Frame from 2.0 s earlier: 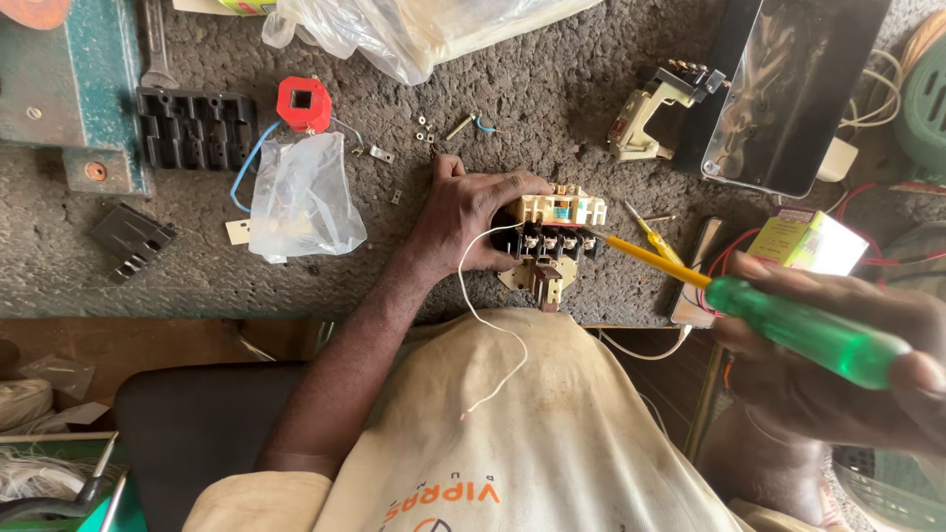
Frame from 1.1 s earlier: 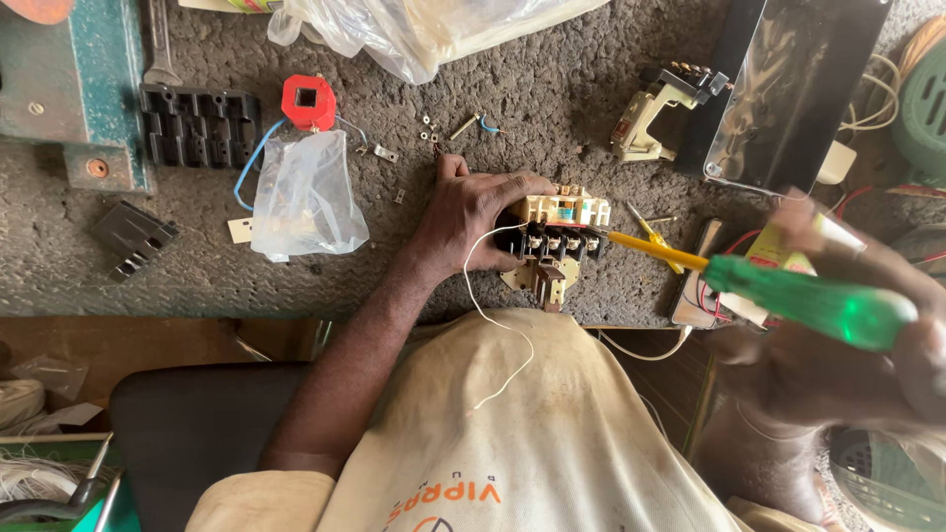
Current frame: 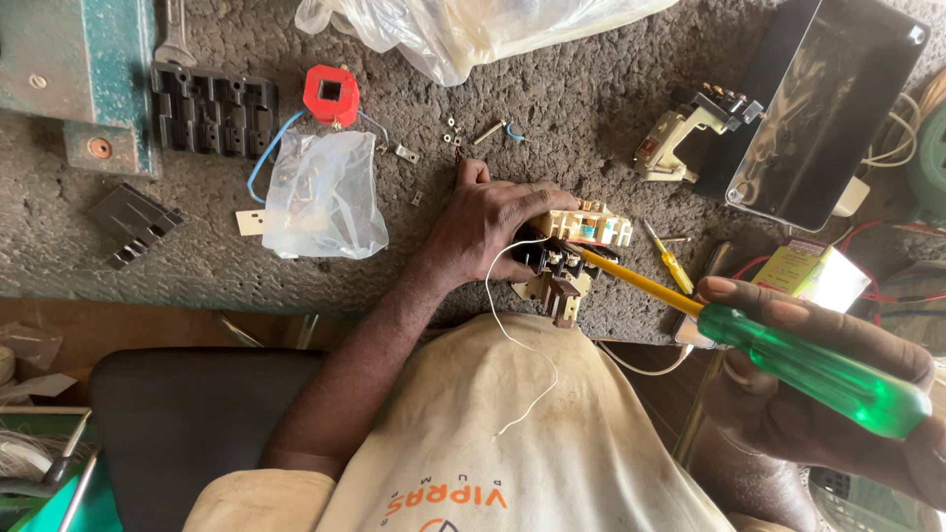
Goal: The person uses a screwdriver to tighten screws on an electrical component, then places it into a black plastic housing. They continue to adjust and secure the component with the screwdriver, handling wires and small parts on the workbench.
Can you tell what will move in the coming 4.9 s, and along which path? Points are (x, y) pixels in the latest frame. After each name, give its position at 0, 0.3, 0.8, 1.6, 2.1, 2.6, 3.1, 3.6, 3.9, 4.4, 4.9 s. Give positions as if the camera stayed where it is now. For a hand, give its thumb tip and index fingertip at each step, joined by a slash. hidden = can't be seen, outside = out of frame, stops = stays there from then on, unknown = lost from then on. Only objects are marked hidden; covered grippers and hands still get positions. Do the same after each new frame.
green-handled screwdriver with yellow shaft: (739, 331) (737, 331) (739, 327) (737, 332) (742, 331) (738, 323) (696, 348) (756, 352) (681, 288) hidden hidden
black and cream contactor with metal base plate and white wire: (569, 257) (568, 258) (570, 257) (571, 257) (572, 256) (572, 257) (577, 252) (569, 247) (567, 229) hidden hidden
left hand: (557, 295)/(575, 199) (557, 293)/(575, 201) (559, 299)/(572, 199) (555, 296)/(574, 198) (556, 296)/(574, 197) (557, 298)/(574, 198) (557, 277)/(573, 193) (551, 263)/(579, 186) (561, 253)/(590, 166) (584, 253)/(606, 180) (520, 237)/(541, 164)
right hand: (808, 320)/(709, 291) (869, 361)/(732, 307) (909, 389)/(765, 314) (925, 399)/(770, 320) (930, 393)/(784, 321) (798, 319)/(721, 301) (662, 395)/(751, 325) (661, 361)/(869, 411) (661, 299)/(696, 287) (694, 413)/outside (633, 365)/(765, 333)

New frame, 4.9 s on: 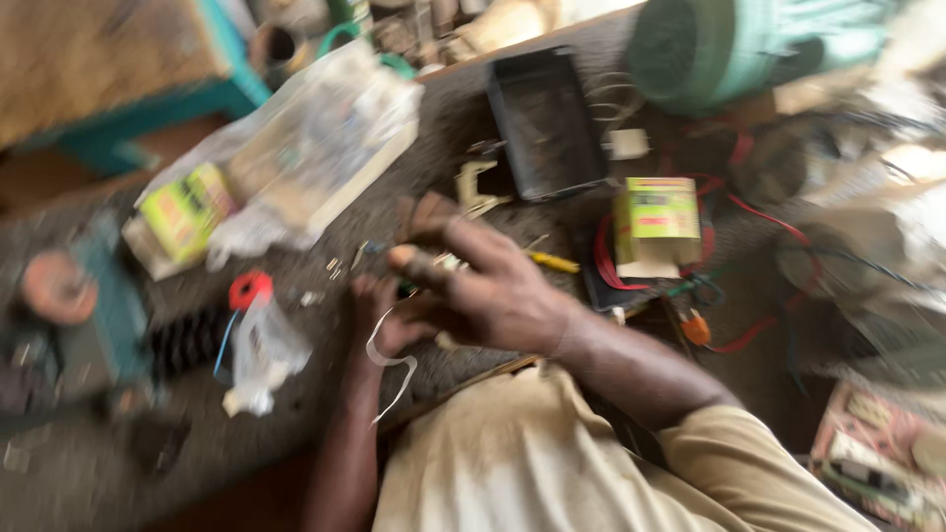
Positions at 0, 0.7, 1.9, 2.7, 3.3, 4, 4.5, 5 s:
green-handled screwdriver with yellow shaft: hidden (393, 288) (373, 278) (533, 244) (456, 279) (440, 262) (452, 264) (448, 257)
right hand: (419, 326)/(410, 257) (385, 302)/(393, 263) (398, 298)/(381, 267) (537, 238)/(560, 193) (469, 299)/(470, 247) (463, 287)/(472, 235) (486, 291)/(465, 237) (475, 260)/(478, 220)

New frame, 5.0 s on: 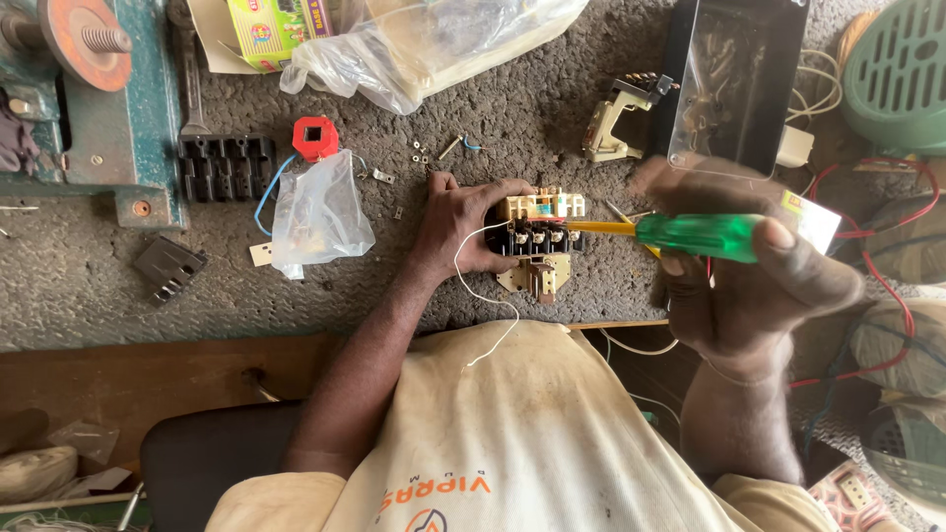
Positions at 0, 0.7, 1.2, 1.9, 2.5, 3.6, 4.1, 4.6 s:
green-handled screwdriver with yellow shaft: (662, 231) (673, 229) (676, 244) (683, 239) (690, 241) (693, 240) (692, 241) (676, 251)
right hand: (678, 243)/(772, 213) (670, 235)/(783, 195) (677, 239)/(822, 253) (804, 268)/(688, 217) (833, 243)/(701, 226) (835, 249)/(722, 216) (839, 251)/(721, 218) (785, 280)/(684, 239)

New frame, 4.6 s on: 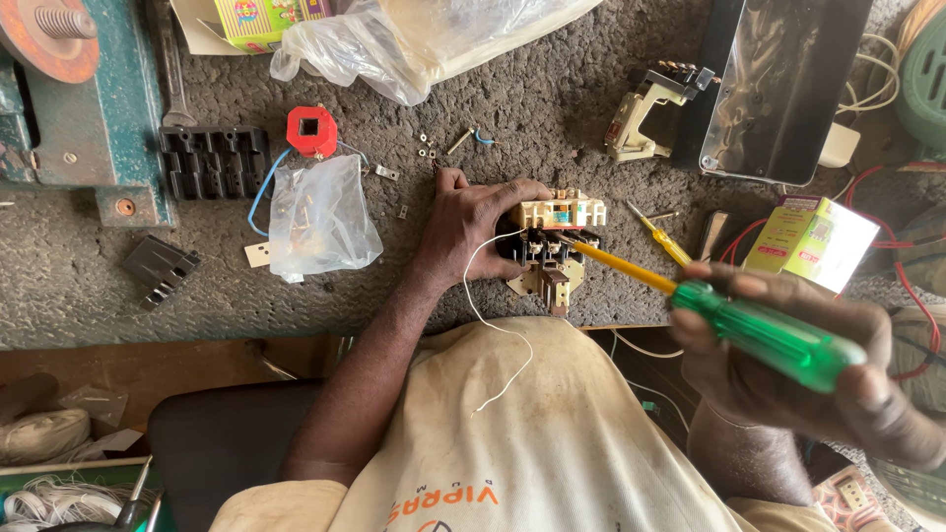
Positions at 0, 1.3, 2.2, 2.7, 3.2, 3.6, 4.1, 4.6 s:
green-handled screwdriver with yellow shaft: (712, 307) (696, 316) (670, 301) (676, 321) (687, 308) (680, 352) (858, 395) (716, 196)
right hand: (839, 369)/(723, 290) (662, 323)/(807, 350) (667, 327)/(780, 369) (678, 338)/(772, 324) (700, 310)/(802, 316) (662, 341)/(795, 399) (923, 403)/outside (688, 195)/(721, 167)

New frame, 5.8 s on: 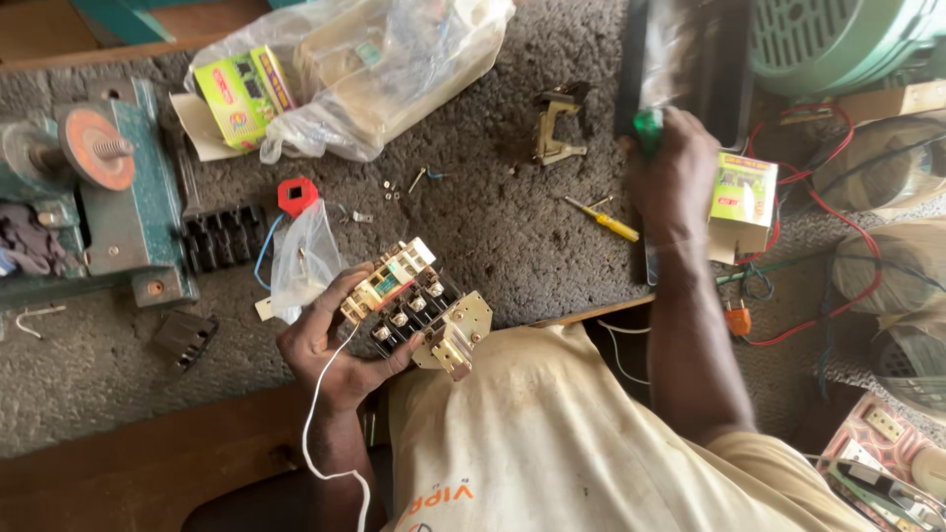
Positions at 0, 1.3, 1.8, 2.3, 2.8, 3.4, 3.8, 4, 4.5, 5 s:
green-handled screwdriver with yellow shaft: (647, 130) (591, 207) (541, 168) (528, 159) (523, 158) (521, 159) (540, 160) (639, 154) (597, 216) (593, 207)
black and cream contactor with metal base plate and white wire: (414, 307) (500, 216) (497, 198) (485, 192) stops
black rectangular plastic housing: (687, 62) (487, 218) stops
left hand: (415, 333)/(360, 271) (495, 232)/(473, 163) (489, 219)/(467, 146) (477, 214)/(456, 146) (474, 208)/(455, 142) (477, 212)/(456, 146) (482, 211)/(457, 145) (479, 220)/(456, 149) stops
right hand: (621, 138)/(644, 127) (548, 225)/(564, 154) (513, 213)/(506, 137) (518, 199)/(504, 140) (508, 208)/(501, 142) (509, 210)/(501, 145) (523, 194)/(519, 124) (600, 192)/(605, 113) (562, 242)/(650, 175) (575, 207)/(637, 154)

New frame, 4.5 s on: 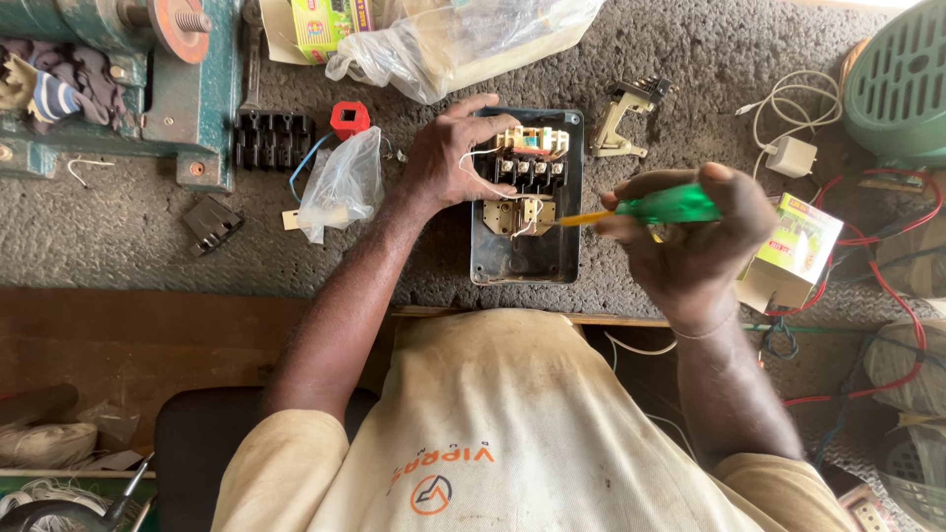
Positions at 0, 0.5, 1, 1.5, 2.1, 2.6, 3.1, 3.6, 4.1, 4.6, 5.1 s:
green-handled screwdriver with yellow shaft: (639, 210) (637, 201) (631, 200) (627, 198) (590, 218) (593, 227) (603, 227) (592, 235) (605, 217) (599, 220) (598, 221)
right hand: (595, 230)/(706, 176) (619, 199)/(698, 153) (626, 189)/(687, 154) (622, 189)/(682, 157) (573, 242)/(642, 187) (579, 236)/(656, 189) (577, 244)/(661, 202) (579, 252)/(638, 227) (599, 230)/(642, 196) (595, 229)/(640, 201) (581, 242)/(642, 200)

